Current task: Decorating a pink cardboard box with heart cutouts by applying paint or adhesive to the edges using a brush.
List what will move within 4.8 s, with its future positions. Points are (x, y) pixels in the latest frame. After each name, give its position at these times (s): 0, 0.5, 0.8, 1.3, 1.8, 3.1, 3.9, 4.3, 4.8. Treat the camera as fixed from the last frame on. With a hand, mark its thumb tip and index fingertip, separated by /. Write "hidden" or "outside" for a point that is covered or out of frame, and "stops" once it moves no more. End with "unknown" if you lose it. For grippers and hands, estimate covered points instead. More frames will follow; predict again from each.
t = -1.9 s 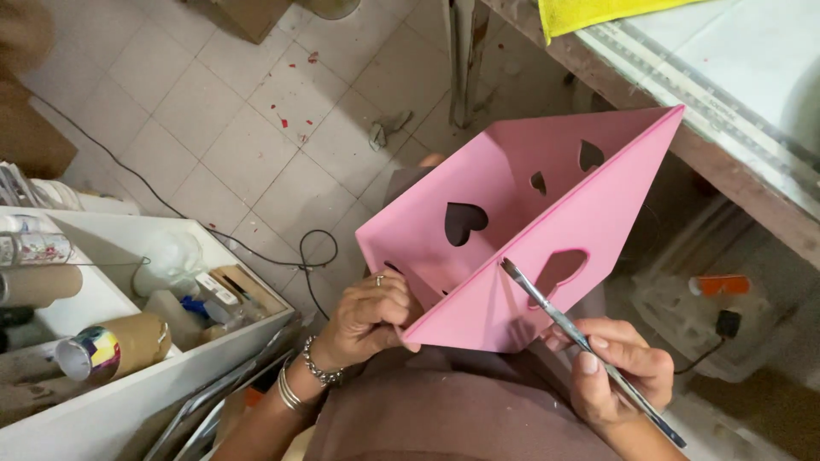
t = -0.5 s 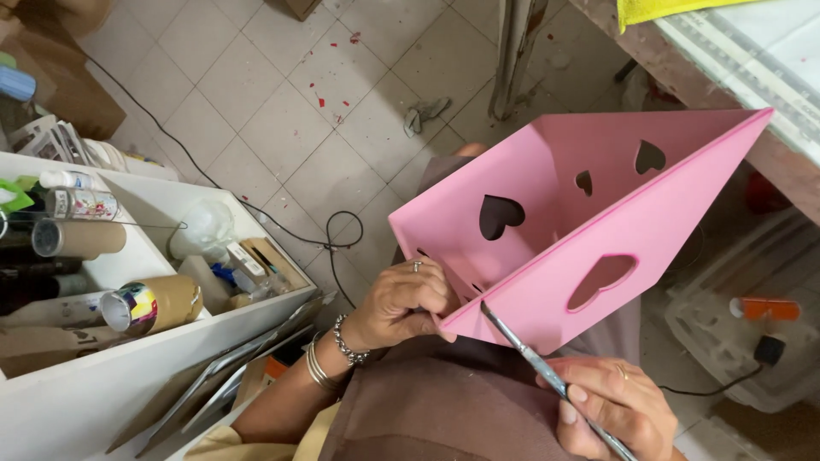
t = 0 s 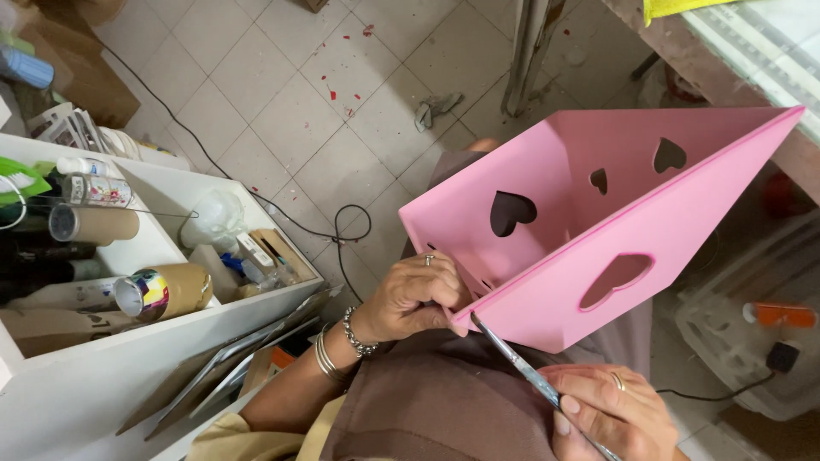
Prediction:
paintbrush with blue-grey handle: (548, 391) (535, 396) (537, 398) (537, 395) (543, 395) (529, 396) (515, 400) (540, 395) (548, 396)
right hand: (565, 411)/(562, 399) (554, 421)/(561, 410) (557, 428)/(565, 412) (556, 421)/(564, 413) (562, 429)/(578, 419) (539, 429)/(550, 435) (527, 435)/(543, 443) (556, 427)/(562, 413) (563, 423)/(580, 414)

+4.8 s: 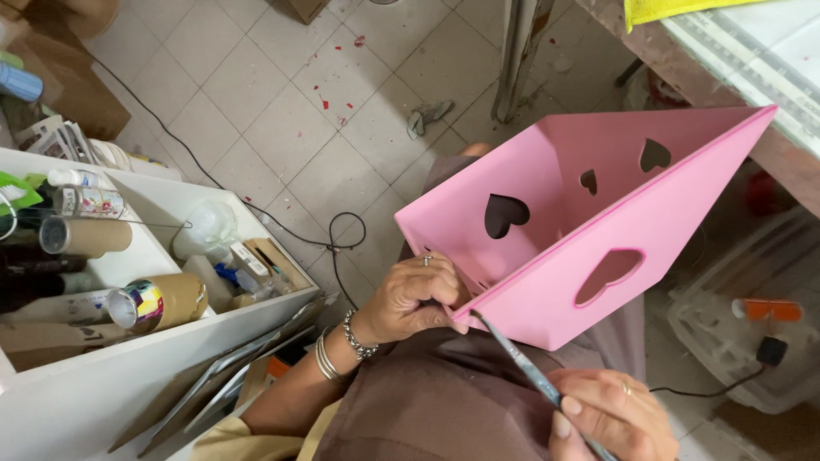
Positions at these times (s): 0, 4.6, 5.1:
paintbrush with blue-grey handle: (545, 387) (797, 249) (806, 247)
right hand: (560, 412)/(576, 402) (785, 232)/(779, 229) (789, 227)/(783, 225)

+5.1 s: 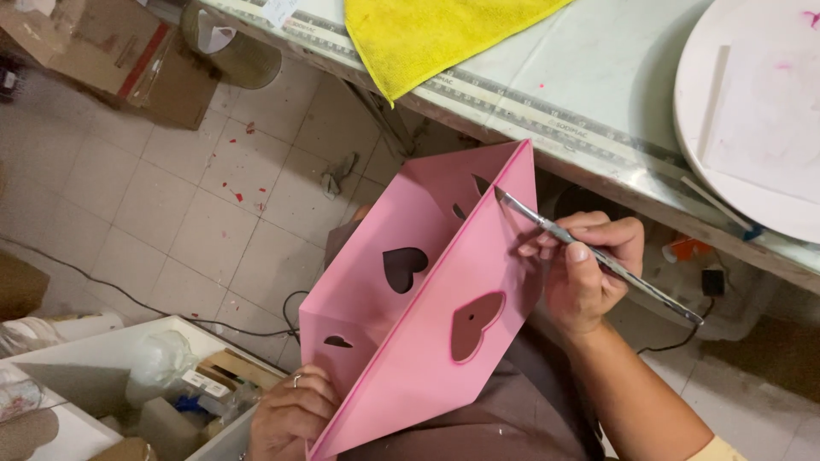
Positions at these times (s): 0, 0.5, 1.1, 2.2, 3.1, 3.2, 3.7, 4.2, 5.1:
pink cardboard box with heart cutouts: hidden (426, 294) (424, 293) (424, 288) (421, 288) (420, 287) (417, 284) (416, 283) (408, 282)
paintbrush with blue-grey handle: (598, 257) (595, 269) (576, 303) (531, 367) (501, 388) (489, 395) (495, 389) (495, 389) (450, 425)
right hand: (577, 246)/(578, 240) (571, 259)/(581, 256) (551, 288)/(561, 280) (505, 357)/(515, 346) (487, 386)/(496, 373) (481, 397)/(489, 383) (482, 393)/(491, 378) (480, 394)/(490, 378) (451, 439)/(456, 424)

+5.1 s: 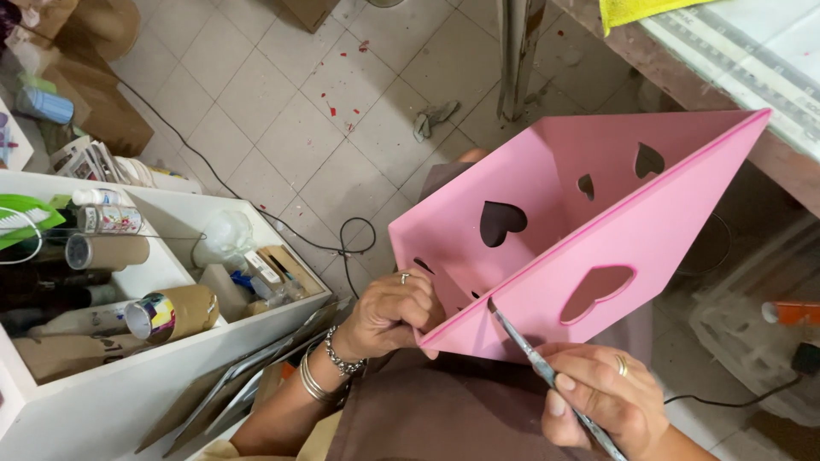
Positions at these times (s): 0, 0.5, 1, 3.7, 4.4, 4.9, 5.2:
pink cardboard box with heart cutouts: (555, 233) (555, 231) (548, 236) (465, 270) (424, 283) stops
paintbrush with blue-grey handle: (559, 383) (517, 396) (495, 406) outside outside outside outside
left hand: (431, 349)/(420, 335) (429, 348)/(423, 335) (431, 346)/(422, 336) (411, 374)/(394, 354) (402, 389)/(403, 364) stops
right hand: (554, 395)/(569, 384) (520, 419)/(531, 398) (498, 417)/(515, 418) outside (507, 453)/(518, 444) (496, 440)/(507, 431) (497, 442)/(504, 433)

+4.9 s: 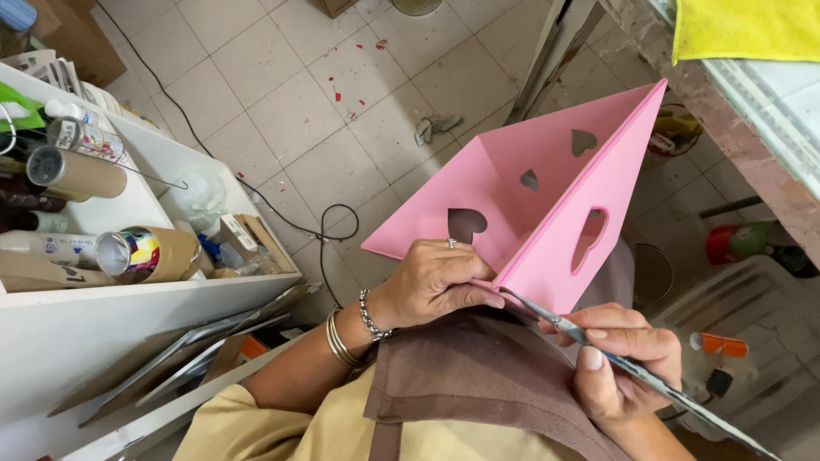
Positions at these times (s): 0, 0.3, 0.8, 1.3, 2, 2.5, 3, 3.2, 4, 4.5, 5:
pink cardboard box with heart cutouts: (530, 210) (531, 210) (530, 210) (531, 209) (531, 208) (510, 209) (508, 199) (512, 197) (510, 195) (507, 198) (489, 209)
paintbrush with blue-grey handle: (639, 371) (638, 373) (641, 372) (640, 370) (647, 364) (703, 395) (642, 366) (637, 359) (621, 353) (614, 358) (720, 344)
left hand: (499, 304)/(492, 286) (499, 304)/(492, 286) (498, 303)/(491, 286) (498, 304)/(494, 287) (494, 303)/(488, 283) (501, 294)/(481, 278) (524, 268)/(485, 265) (530, 271)/(488, 264) (533, 269)/(493, 263) (526, 274)/(484, 264) (502, 245)/(452, 249)
right hand: (589, 348)/(600, 340) (589, 349)/(599, 341) (589, 346)/(598, 341) (591, 344)/(603, 340) (604, 342)/(618, 336) (694, 400)/(713, 389) (619, 372)/(648, 359) (617, 359)/(642, 347) (597, 353)/(627, 338) (598, 369)/(624, 359) (721, 357)/(751, 336)

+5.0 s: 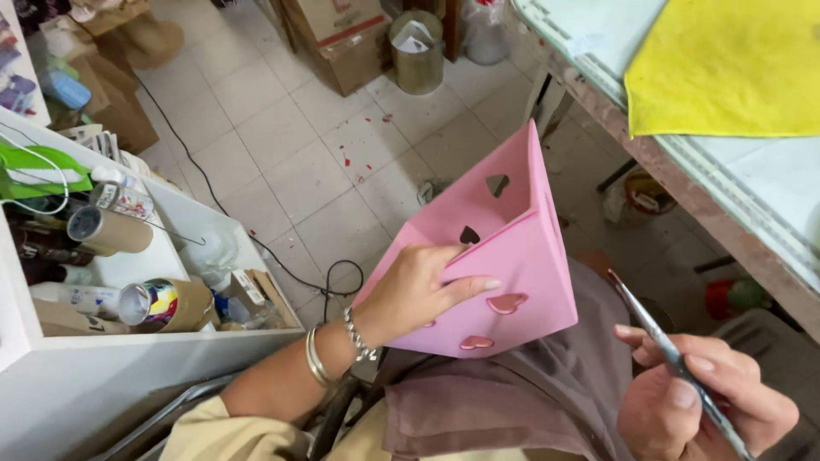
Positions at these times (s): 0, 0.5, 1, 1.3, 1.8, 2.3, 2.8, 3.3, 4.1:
pink cardboard box with heart cutouts: (484, 256) (505, 251) (504, 244) (504, 243) (505, 243) (505, 244) (502, 245) (490, 246) (487, 229)
paintbrush with blue-grey handle: (682, 366) (644, 322) (629, 308) (634, 306) (625, 310) (622, 311) (619, 312) (678, 324) (581, 277)
left hand: (496, 287)/(454, 292) (515, 262)/(456, 258) (519, 264)/(466, 256) (521, 266)/(465, 257) (520, 265)/(468, 259) (522, 265)/(471, 260) (521, 265)/(468, 259) (485, 271)/(465, 267) (389, 250)/(430, 276)
right hand: (683, 377)/(706, 358) (620, 307)/(635, 292) (603, 291)/(618, 271) (610, 289)/(625, 272) (599, 297)/(613, 281) (601, 299)/(612, 284) (593, 299)/(608, 281) (677, 341)/(683, 319) (537, 271)/(570, 258)

